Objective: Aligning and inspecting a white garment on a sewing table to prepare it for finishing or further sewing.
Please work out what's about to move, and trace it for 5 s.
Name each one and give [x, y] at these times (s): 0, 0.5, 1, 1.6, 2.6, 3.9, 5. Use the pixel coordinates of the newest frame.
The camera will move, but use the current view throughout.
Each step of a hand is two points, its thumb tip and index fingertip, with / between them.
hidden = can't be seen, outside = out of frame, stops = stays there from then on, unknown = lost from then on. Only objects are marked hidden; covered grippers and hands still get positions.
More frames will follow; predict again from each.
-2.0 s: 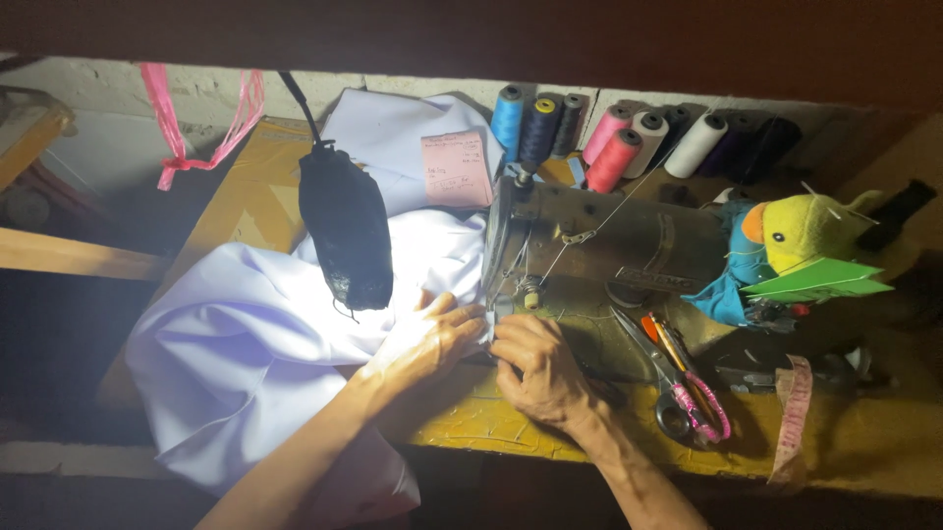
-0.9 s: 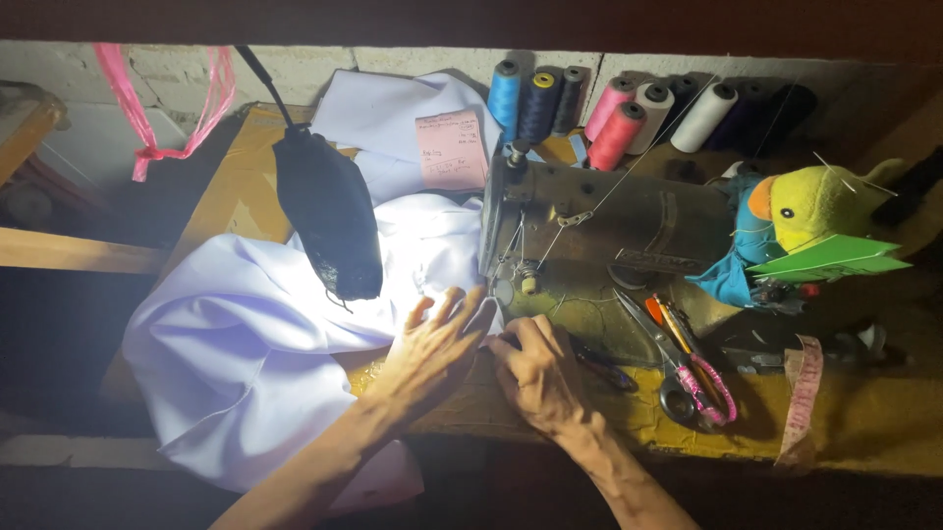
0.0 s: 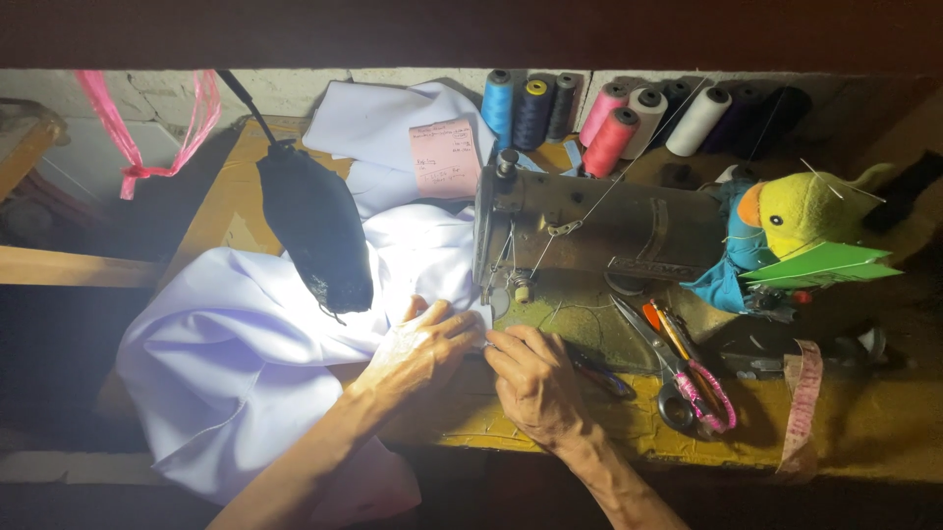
left hand: [461, 341]/[474, 336] [459, 331]/[466, 333] [459, 327]/[463, 334] [472, 313]/[471, 310] [467, 318]/[470, 326] [464, 314]/[476, 330] [457, 318]/[477, 326]
right hand: [510, 368]/[490, 355] [505, 358]/[483, 347] [505, 348]/[487, 342] [505, 341]/[479, 326] [514, 340]/[508, 356] [521, 341]/[490, 326] [514, 343]/[501, 349]

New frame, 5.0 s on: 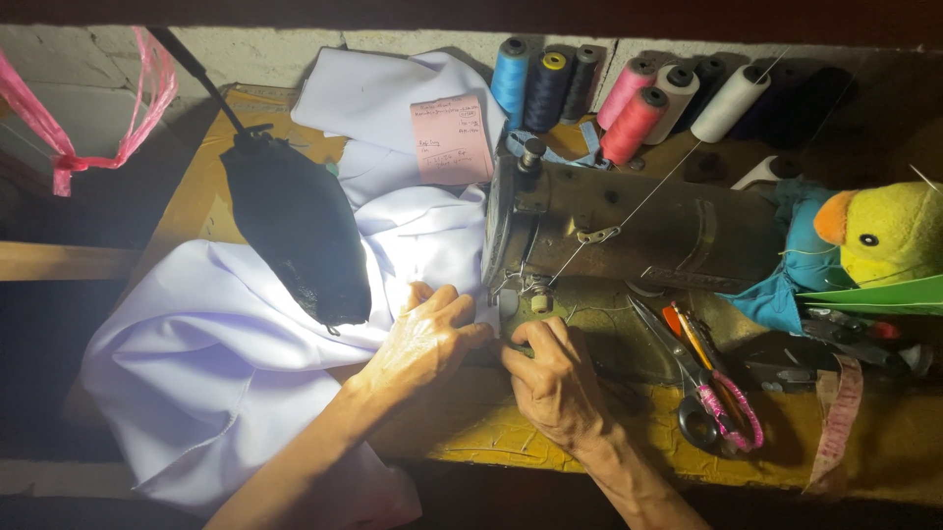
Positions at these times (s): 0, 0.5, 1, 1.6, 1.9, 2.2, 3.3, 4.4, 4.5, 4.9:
white garment: [262, 353] [262, 354] [263, 360] [262, 359] [263, 351] [267, 349] [221, 368] [160, 488] [164, 485] [160, 496]
small blue and red thread snips: hidden hidden hidden hidden hidden hidden [523, 384] [464, 360] [453, 360] [454, 362]
left hand: [462, 324]/[484, 333] [465, 327]/[479, 336] [466, 345]/[482, 342] [455, 335]/[482, 329] [447, 327]/[483, 317] [469, 318]/[485, 300] [400, 261]/[363, 220] [297, 519]/[304, 512] [282, 512]/[297, 506] [360, 527]/[342, 498]
right hand: [526, 355]/[512, 362] [529, 359]/[517, 367] [521, 368]/[499, 351] [519, 365]/[499, 349] [517, 354]/[491, 337] [563, 366]/[552, 348] [507, 402]/[518, 383] [461, 397]/[464, 402] [430, 409]/[437, 409] [423, 417]/[446, 432]

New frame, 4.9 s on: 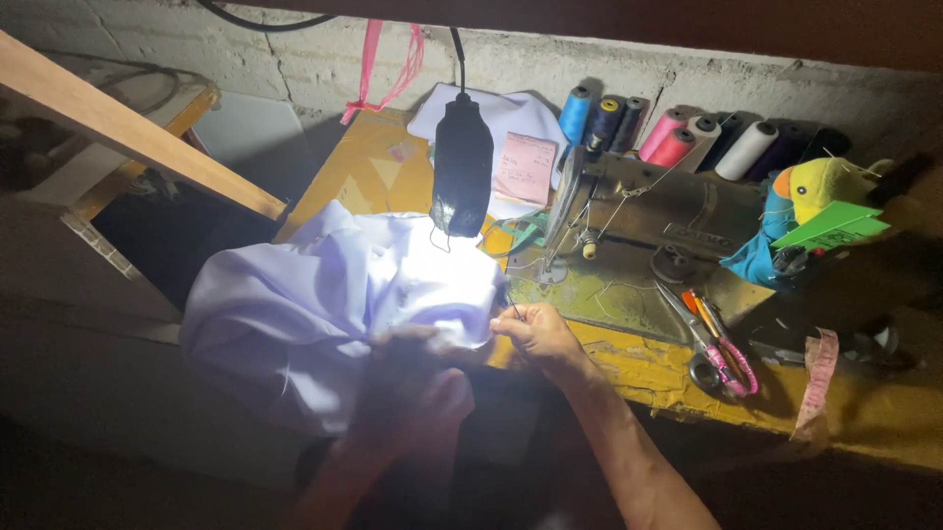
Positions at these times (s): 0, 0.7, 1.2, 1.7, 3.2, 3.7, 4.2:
white garment: [339, 312] [328, 323] [323, 360] [274, 345] [404, 343] [411, 340] [410, 338]
small blue and red thread snips: [511, 305] [627, 314] stops
left hand: [450, 369]/[445, 340] [426, 318]/[432, 317] [309, 286]/[337, 278] [316, 281]/[314, 290] [521, 261]/[540, 250] [520, 261]/[541, 250] [522, 256]/[538, 242]
right hand: [492, 321]/[508, 333] [473, 339]/[471, 308] [447, 303]/[447, 305] [294, 455]/[265, 423] unknown

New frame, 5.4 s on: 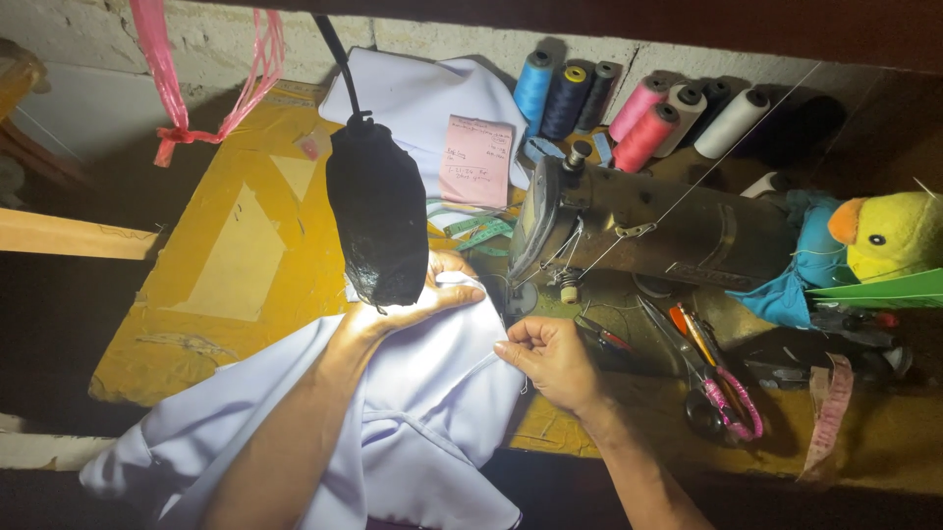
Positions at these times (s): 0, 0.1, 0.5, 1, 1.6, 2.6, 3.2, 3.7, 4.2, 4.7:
white garment: [354, 412] [354, 412] [354, 413] [371, 372] [377, 354] [374, 355] [346, 381] [303, 367] [290, 348] [296, 366]
left hand: [483, 295]/[477, 289] [485, 292]/[481, 290] [487, 291]/[481, 281] [499, 265]/[492, 266] [503, 254]/[501, 257] [510, 249]/[503, 229] [366, 475]/[346, 424] [242, 231]/[207, 170] [387, 357]/[360, 324] [316, 230]/[329, 239]
right hand: [494, 345]/[501, 346] [496, 348]/[502, 349] [504, 361]/[506, 339] [508, 347]/[512, 316] [512, 338]/[513, 307] [517, 331]/[512, 303] [568, 334]/[559, 314] [557, 336]/[553, 323] [552, 338]/[550, 329] [552, 339]/[550, 334]

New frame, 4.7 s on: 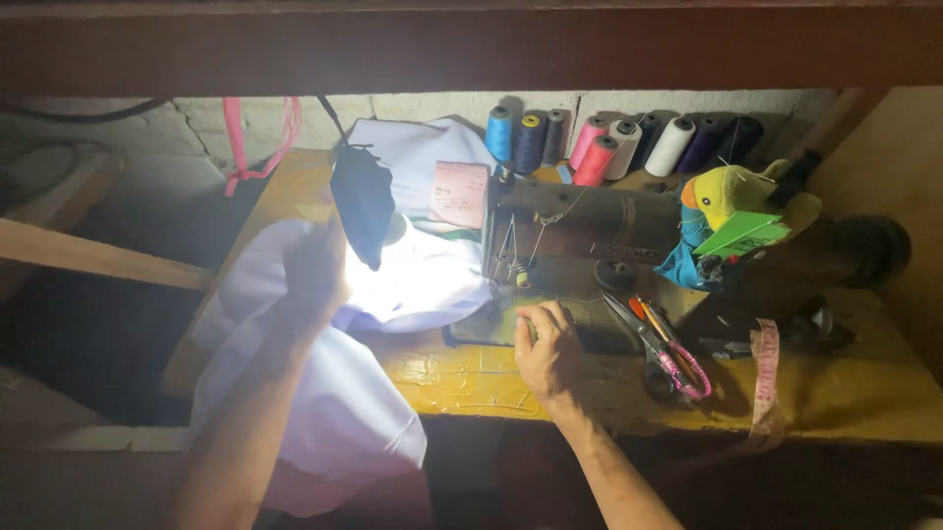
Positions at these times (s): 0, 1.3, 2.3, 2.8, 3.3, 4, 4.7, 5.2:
white garment: [317, 346] [320, 341] [325, 336] [331, 329] [334, 327] [333, 328] [321, 333] [316, 342]
left hand: [330, 243]/[339, 249] [442, 311]/[451, 297] [451, 337]/[461, 314] [459, 337]/[471, 331] [468, 324]/[472, 322] [460, 316]/[473, 311] [349, 339]/[355, 326] [332, 266]/[317, 216]
right hand: [521, 322]/[518, 317] [485, 322]/[481, 305] [503, 346]/[492, 344] [504, 345]/[498, 346] [508, 343]/[501, 348] [505, 334]/[492, 335] [475, 325]/[480, 319] [482, 337]/[475, 337]

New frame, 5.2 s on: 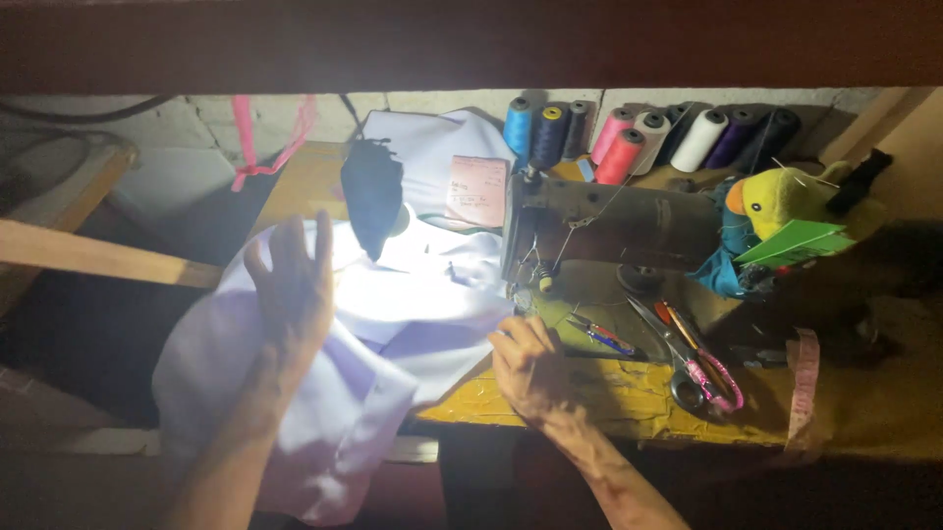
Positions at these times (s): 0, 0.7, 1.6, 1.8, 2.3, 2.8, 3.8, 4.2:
small blue and red thread snips: [600, 334] [600, 334] [600, 334] [600, 334] [581, 316] [528, 301] [595, 309] [595, 309]
left hand: [342, 269]/[326, 218] [453, 299]/[451, 295] [469, 341]/[479, 329] [475, 339]/[477, 339] [475, 331]/[485, 332] [484, 343]/[481, 332] [479, 327]/[486, 325] [484, 325]/[485, 332]
right hand: [499, 344]/[493, 344] [493, 357]/[498, 347] [514, 348]/[514, 349] [582, 329]/[590, 317] [589, 323]/[582, 321] [525, 320]/[525, 318] [532, 339]/[516, 333] [522, 354]/[495, 333]

